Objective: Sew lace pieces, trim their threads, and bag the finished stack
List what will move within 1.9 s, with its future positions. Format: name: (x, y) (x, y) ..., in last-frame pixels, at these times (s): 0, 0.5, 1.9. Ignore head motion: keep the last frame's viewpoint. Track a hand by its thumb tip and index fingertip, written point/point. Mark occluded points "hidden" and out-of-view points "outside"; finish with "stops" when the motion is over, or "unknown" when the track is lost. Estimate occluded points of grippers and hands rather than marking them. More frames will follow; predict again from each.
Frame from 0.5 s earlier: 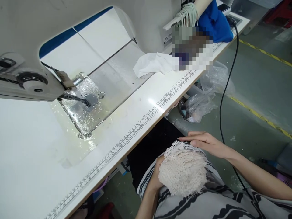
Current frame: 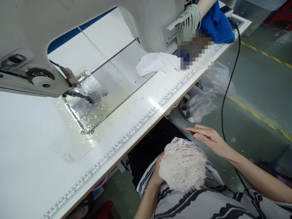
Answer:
green-handled thread snips: (193, 133) (189, 141) (186, 145)
right hand: (195, 135)/(184, 130) (195, 144)/(183, 135) (191, 146)/(179, 138)

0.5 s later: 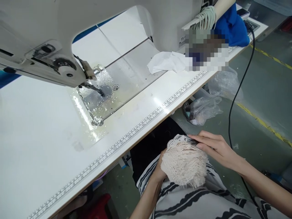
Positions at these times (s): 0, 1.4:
left hand: (173, 156)/(174, 156) (181, 158)/(179, 160)

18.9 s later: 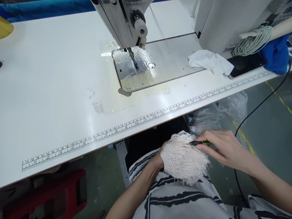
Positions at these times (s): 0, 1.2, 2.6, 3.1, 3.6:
green-handled thread snips: (200, 143) (201, 148) (198, 149) (195, 148) (199, 151)
left hand: (184, 146)/(186, 143) (183, 145)/(187, 141) (183, 145)/(188, 140) (184, 145)/(189, 140) (184, 142)/(192, 139)
right hand: (199, 145)/(198, 144) (200, 149)/(199, 148) (195, 151)/(195, 148) (194, 148)/(197, 148) (196, 152)/(197, 148)

